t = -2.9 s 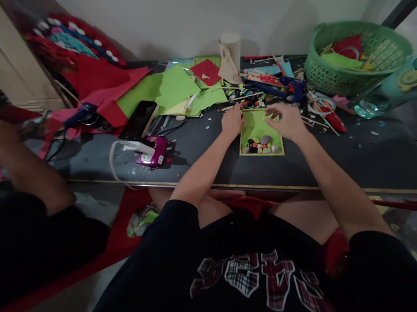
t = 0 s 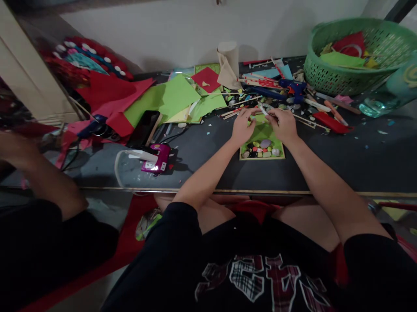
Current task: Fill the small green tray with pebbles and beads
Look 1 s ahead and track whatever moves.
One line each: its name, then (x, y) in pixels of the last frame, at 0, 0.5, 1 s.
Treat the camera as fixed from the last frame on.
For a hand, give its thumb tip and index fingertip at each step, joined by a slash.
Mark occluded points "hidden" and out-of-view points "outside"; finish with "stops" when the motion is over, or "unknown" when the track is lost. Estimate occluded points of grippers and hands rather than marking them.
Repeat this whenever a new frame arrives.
left hand: (264, 112)/(268, 112) (261, 117)/(263, 104) (260, 118)/(266, 113)
right hand: (266, 114)/(265, 114) (263, 122)/(259, 113) (265, 119)/(261, 110)

